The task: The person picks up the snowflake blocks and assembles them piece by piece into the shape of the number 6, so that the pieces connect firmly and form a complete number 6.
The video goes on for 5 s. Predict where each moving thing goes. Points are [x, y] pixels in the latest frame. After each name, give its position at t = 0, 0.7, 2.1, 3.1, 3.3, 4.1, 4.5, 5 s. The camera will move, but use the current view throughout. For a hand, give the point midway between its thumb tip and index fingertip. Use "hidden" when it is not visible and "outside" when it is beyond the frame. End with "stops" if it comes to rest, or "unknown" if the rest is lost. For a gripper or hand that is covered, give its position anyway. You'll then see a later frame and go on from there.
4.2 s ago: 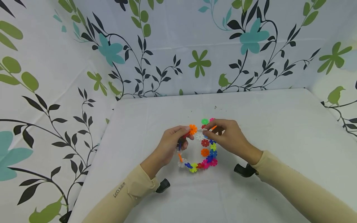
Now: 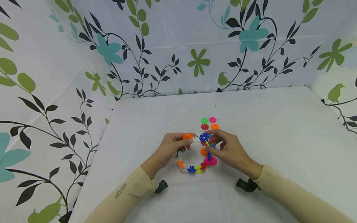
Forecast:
multicolored snowflake block chain: [194, 154] [194, 154] [195, 154] [196, 154] [196, 153] [196, 153] [192, 160] [191, 163]
white snowflake block: [196, 137] [196, 137] [196, 137] [197, 138] [197, 138] [194, 137] [190, 143] [188, 146]
left hand: [191, 138] [191, 138] [190, 137] [192, 138] [193, 138] [187, 138] [183, 147] [180, 151]
right hand: [203, 141] [203, 140] [203, 141] [202, 141] [202, 141] [206, 139] [208, 145] [209, 160]

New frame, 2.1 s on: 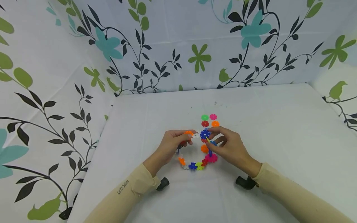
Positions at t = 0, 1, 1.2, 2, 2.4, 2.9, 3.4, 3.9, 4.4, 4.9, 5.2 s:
multicolored snowflake block chain: [195, 151] [197, 151] [197, 151] [196, 150] [192, 158] [192, 160] [193, 165] [194, 165] [194, 166] [194, 161] [195, 158]
white snowflake block: [197, 134] [198, 135] [198, 135] [195, 134] [190, 140] [188, 143] [192, 148] [195, 148] [195, 148] [199, 143] [203, 142]
pink snowflake block: [213, 158] [213, 158] [213, 158] [213, 158] [213, 158] [213, 158] [215, 156] [217, 148] [213, 137] [207, 131] [204, 128]
left hand: [190, 134] [193, 135] [194, 135] [187, 135] [183, 144] [181, 148] [183, 150] [181, 147] [180, 156] [183, 146] [185, 143]
right hand: [204, 139] [203, 139] [203, 139] [207, 136] [209, 143] [209, 157] [212, 156] [215, 146] [210, 136] [207, 131] [203, 127]

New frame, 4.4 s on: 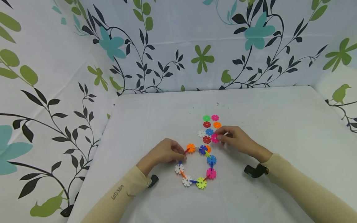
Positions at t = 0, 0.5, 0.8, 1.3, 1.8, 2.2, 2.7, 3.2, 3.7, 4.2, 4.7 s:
multicolored snowflake block chain: [196, 166] [196, 161] [197, 158] [197, 158] [198, 158] [198, 159] [197, 158] [197, 158] [198, 159] [195, 158] [191, 157]
white snowflake block: [197, 149] [201, 144] [205, 143] [206, 144] [208, 145] [208, 146] [207, 145] [208, 147] [209, 147] [205, 145] [199, 143]
pink snowflake block: [215, 138] [210, 132] [207, 128] [199, 128] [195, 134] [193, 134] [192, 136] [193, 136] [194, 136] [191, 137] [186, 135]
left hand: [182, 156] [185, 146] [187, 144] [187, 142] [186, 142] [186, 141] [185, 141] [185, 140] [187, 140] [185, 137] [184, 138]
right hand: [212, 137] [209, 132] [205, 128] [198, 127] [195, 133] [193, 133] [192, 134] [192, 135] [191, 135] [199, 121] [213, 111]

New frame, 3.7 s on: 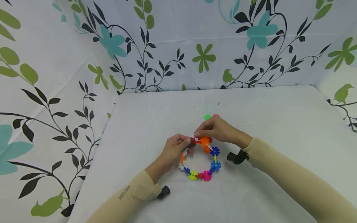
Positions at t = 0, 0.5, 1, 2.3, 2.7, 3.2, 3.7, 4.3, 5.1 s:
multicolored snowflake block chain: [199, 159] [196, 158] [192, 157] [190, 154] [190, 154] [191, 154] stops
white snowflake block: [210, 147] [206, 145] [200, 142] [197, 138] [197, 138] [198, 139] [200, 140] stops
pink snowflake block: [195, 136] [192, 137] [187, 134] [183, 132] [182, 132] [183, 133] [185, 134] [187, 135] [188, 136]
orange snowflake block: [218, 124] [218, 124] [218, 124] [218, 127] [216, 124] [206, 123] [195, 126] [192, 128] [192, 128]
left hand: [188, 140] [186, 137] [185, 137] [181, 135] [179, 133] [178, 133] [183, 136] [186, 138] [187, 138]
right hand: [193, 135] [201, 120] [214, 111] [216, 126] [213, 122] [203, 121] [193, 125] [190, 127] [190, 128]

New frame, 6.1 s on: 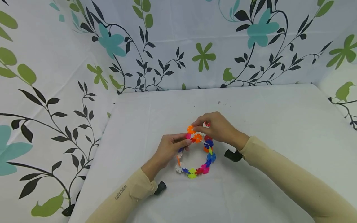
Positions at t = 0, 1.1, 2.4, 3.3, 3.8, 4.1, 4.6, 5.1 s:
orange snowflake block: [191, 129] [188, 131] [184, 132] [184, 133] stops
light blue snowflake block: [211, 131] [211, 131] [210, 131] [208, 131] [201, 126] [195, 124] [191, 125] [190, 127]
left hand: [187, 138] [184, 136] [180, 134] [180, 134] [182, 135] stops
right hand: [190, 129] [206, 100] [208, 130] [207, 129] [199, 125] [194, 123] [190, 124] [189, 126]

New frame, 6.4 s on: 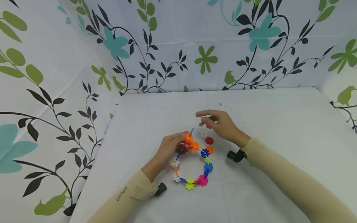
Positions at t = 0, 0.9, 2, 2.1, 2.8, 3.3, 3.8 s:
red snowflake block: [209, 141] [209, 141] [208, 140] [208, 140] [204, 133] [197, 123] [195, 124]
right hand: [196, 117] [212, 116] [206, 141] [206, 141] [203, 131] [197, 120] [195, 122]

